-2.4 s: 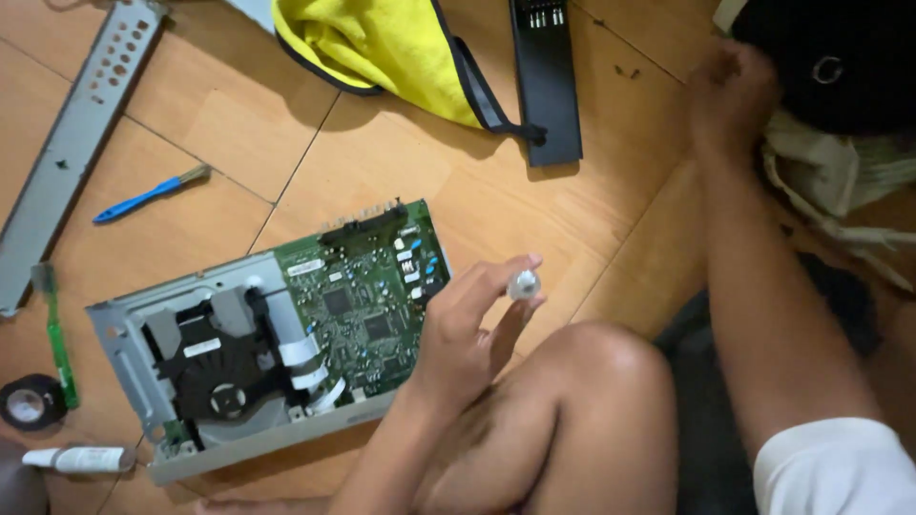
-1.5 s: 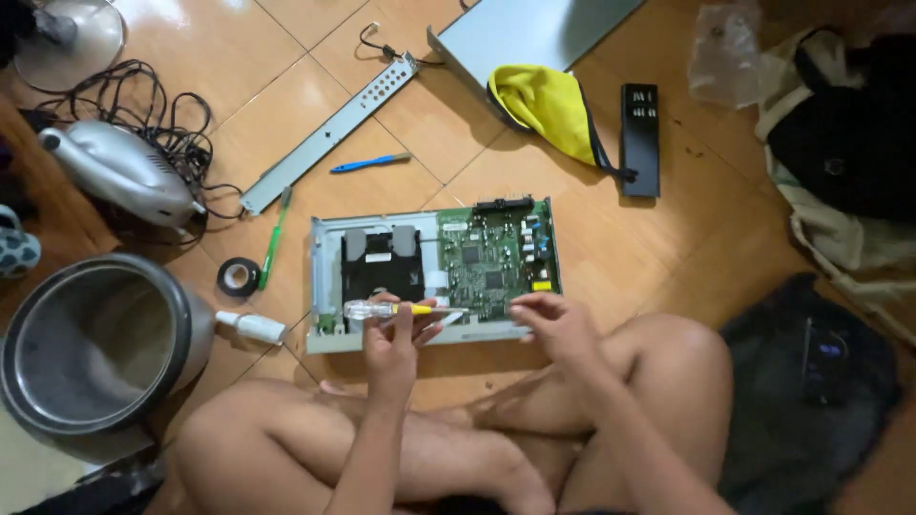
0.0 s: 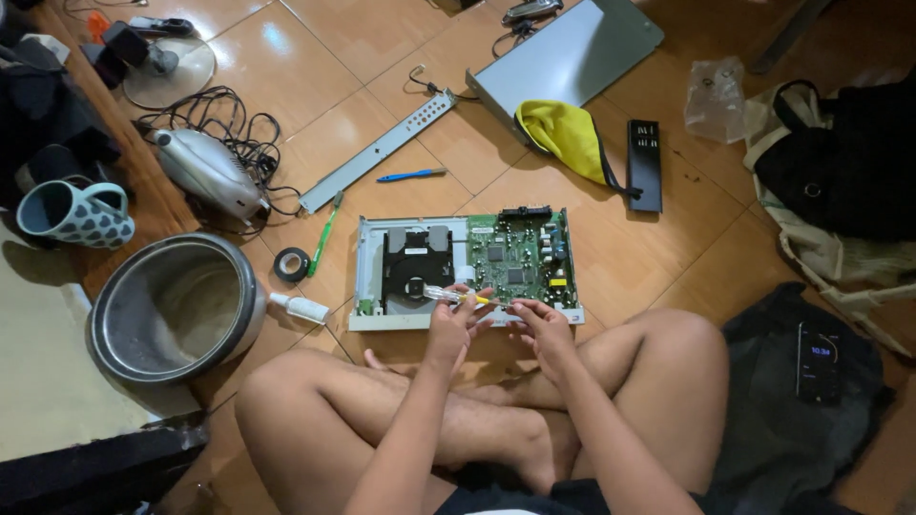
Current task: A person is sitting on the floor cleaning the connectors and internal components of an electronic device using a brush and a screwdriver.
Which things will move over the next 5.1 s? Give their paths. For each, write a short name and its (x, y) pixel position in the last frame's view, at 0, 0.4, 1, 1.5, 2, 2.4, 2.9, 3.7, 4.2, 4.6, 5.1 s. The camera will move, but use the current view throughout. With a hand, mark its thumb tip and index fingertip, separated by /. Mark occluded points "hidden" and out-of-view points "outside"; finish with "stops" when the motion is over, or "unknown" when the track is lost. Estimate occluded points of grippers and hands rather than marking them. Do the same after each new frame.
screwdriver with clear and yellow handle: (467, 298) (465, 300) (456, 300) (496, 272) (507, 271) (513, 270) (514, 263) (513, 267) (562, 190) (563, 208) (575, 207)
left hand: (470, 296)/(461, 289) (467, 295)/(458, 292) (451, 291)/(448, 294) (491, 262)/(491, 267) (499, 264)/(501, 265) (510, 265)/(506, 267) (509, 260)/(506, 261) (511, 269)/(501, 266) (568, 198)/(559, 186) (570, 216)/(559, 203) (581, 215)/(573, 202)
right hand: (517, 307)/(515, 302) (507, 322)/(512, 302) (551, 343)/(550, 325) (650, 203)/(646, 201) (647, 192)/(645, 189) (665, 185)/(665, 186) (628, 217)/(626, 210) (628, 235)/(623, 232) (618, 230)/(612, 228) (613, 228)/(607, 228) (605, 238)/(606, 235)

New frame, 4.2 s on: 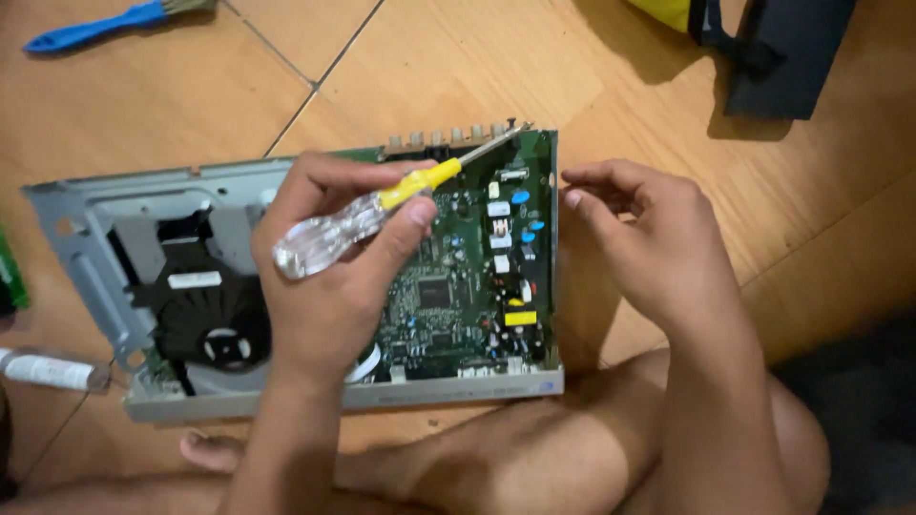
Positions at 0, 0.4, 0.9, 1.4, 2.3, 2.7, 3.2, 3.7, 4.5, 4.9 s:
screwdriver with clear and yellow handle: (401, 195) (428, 194) (457, 201) (354, 194) (396, 220) (380, 222) (587, 426) outside outside outside
left hand: (425, 217)/(386, 184) (449, 219)/(412, 189) (477, 223)/(449, 190) (363, 215)/(332, 179) (416, 241)/(402, 203) (397, 243)/(375, 209) (585, 477)/(602, 435) outside outside outside
right hand: (579, 205)/(567, 179) (570, 187)/(559, 162) (551, 198)/(554, 179) (545, 220)/(568, 170) (547, 208)/(541, 187) (556, 217)/(558, 192) unknown

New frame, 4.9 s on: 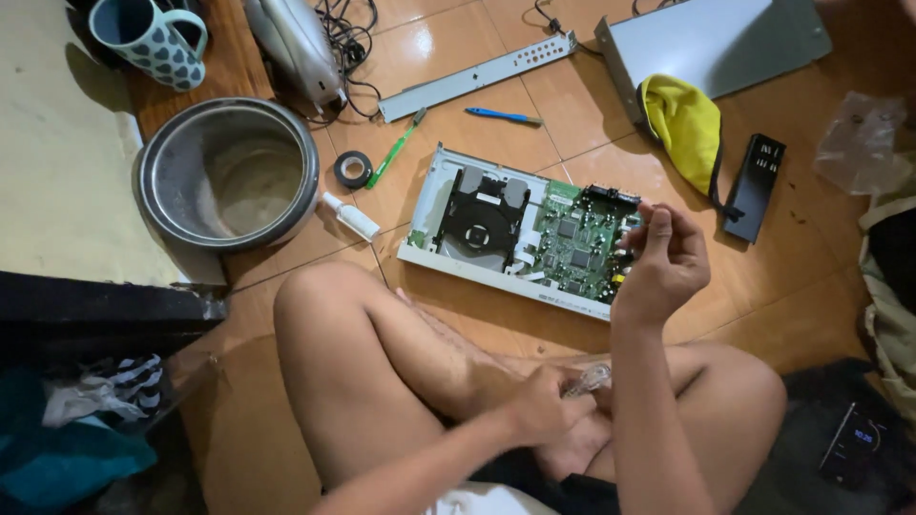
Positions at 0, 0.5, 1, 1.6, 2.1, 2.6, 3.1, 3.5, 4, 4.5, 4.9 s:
screwdriver with clear and yellow handle: (588, 381) (511, 250) (520, 243) (513, 244) (486, 227) (400, 186) (416, 185) (420, 183) (429, 196) (414, 208) (413, 204)
left hand: (581, 389)/(592, 393) (498, 230)/(519, 245) (510, 228)/(526, 237) (526, 247)/(512, 236) (489, 224)/(463, 214) (413, 194)/(405, 182) (425, 195)/(426, 183) (428, 195)/(430, 180) (427, 210)/(429, 196) (423, 218)/(422, 211) (425, 216)/(424, 202)
right hand: (663, 214)/(659, 209) (595, 268)/(598, 253) (598, 261)/(599, 244) (583, 262)/(583, 249) (554, 253)/(572, 213) (434, 263)/(440, 251) (443, 257)/(447, 244) (443, 253)/(447, 240) (450, 213)/(445, 188) (413, 214)/(414, 200) (414, 209)/(416, 196)

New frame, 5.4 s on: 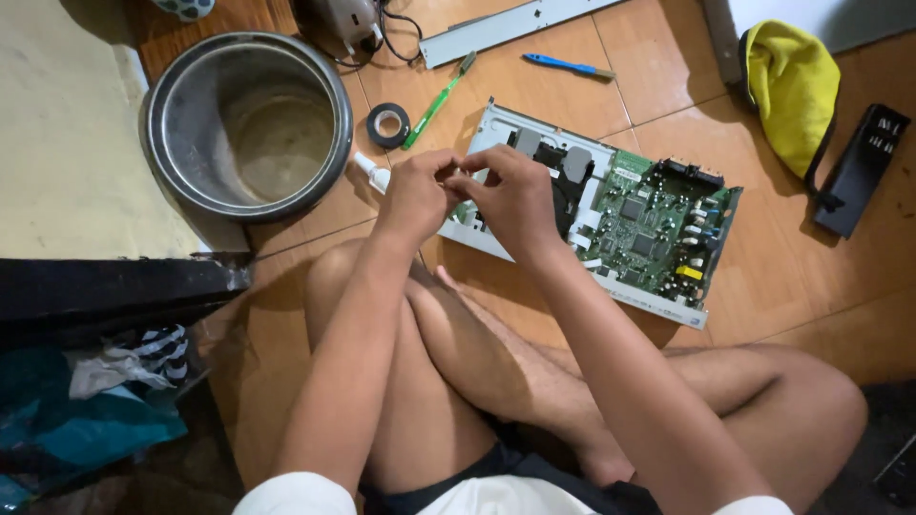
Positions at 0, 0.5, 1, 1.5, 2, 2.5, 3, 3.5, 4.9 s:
left hand: (464, 190)/(466, 180) (470, 190)/(472, 182) (463, 191)/(465, 157) (457, 209)/(476, 185) (468, 193)/(475, 168) (465, 187)/(472, 161) (463, 192)/(473, 166) (449, 186)/(474, 165) (457, 186)/(468, 172)

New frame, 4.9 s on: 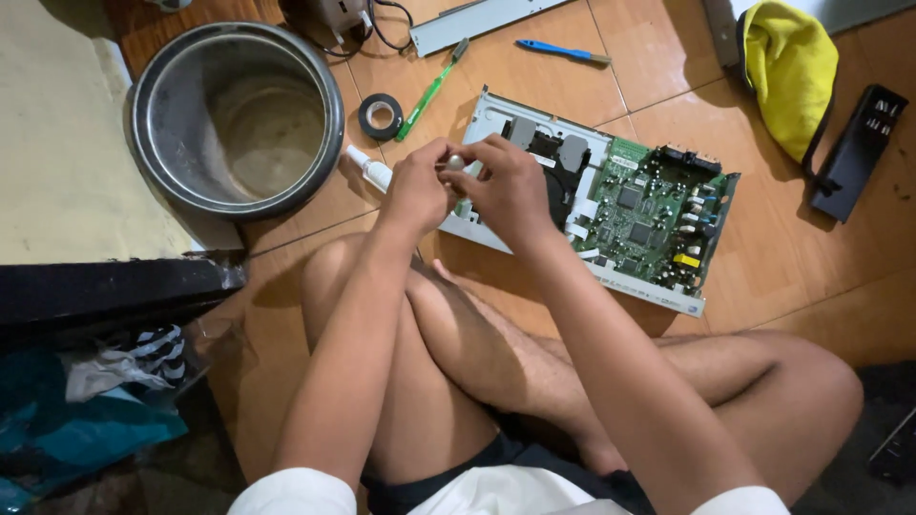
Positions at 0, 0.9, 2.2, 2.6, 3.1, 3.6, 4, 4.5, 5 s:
screwdriver with clear and yellow handle: (457, 166) (458, 165) (453, 165) (455, 170) (484, 185) (735, 182) (748, 203) (765, 228) (782, 254)
left hand: (453, 178)/(464, 163) (451, 178)/(472, 145) (447, 172)/(454, 166) (444, 174)/(455, 177) (463, 194)/(470, 178) (538, 254)/(547, 244) (542, 269)/(549, 241) (546, 269)/(553, 239) (541, 266)/(547, 247)
right hand: (450, 175)/(457, 157) (447, 173)/(457, 160) (446, 176)/(455, 147) (445, 176)/(461, 163) (478, 184)/(498, 181) (768, 180)/(767, 163) (771, 185)/(806, 166) (680, 214)/(685, 202) (694, 216)/(689, 208)

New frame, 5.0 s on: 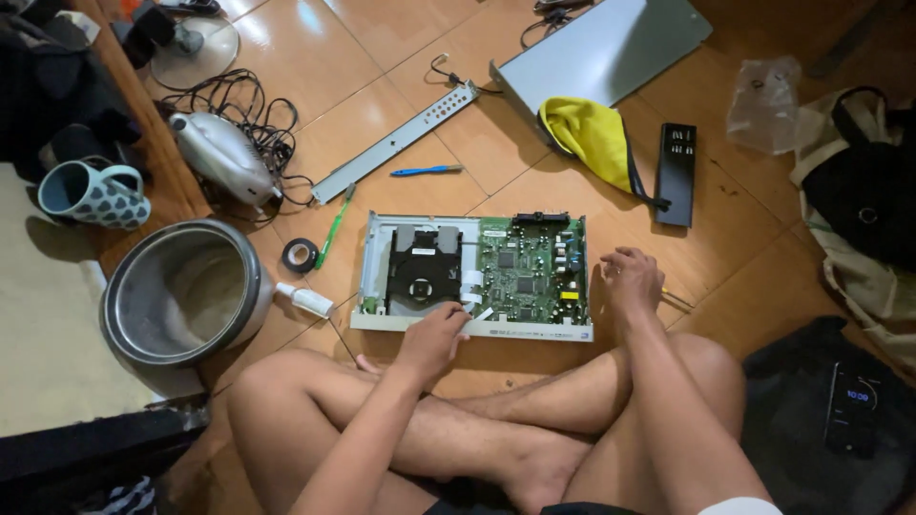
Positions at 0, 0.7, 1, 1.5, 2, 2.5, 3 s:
open DVD player chassis with green circuit board: (474, 276) (469, 277) (471, 283) (477, 288) (477, 285) (480, 294) (475, 284)
long perforated metal panel: (395, 143) (395, 143) (395, 143) (395, 143) (395, 143) (395, 143) (410, 117)
left hand: (464, 337)/(468, 319) (461, 339)/(466, 312) (464, 349)/(469, 324) (471, 357)/(475, 331) (476, 354)/(477, 329) (446, 245)/(446, 241) (390, 162)/(379, 135)
right hand: (609, 269)/(602, 262) (575, 286)/(583, 276) (582, 301)/(587, 292) (583, 295)/(589, 289) (587, 260)/(592, 278) (564, 285)/(577, 254) (530, 307)/(543, 261)

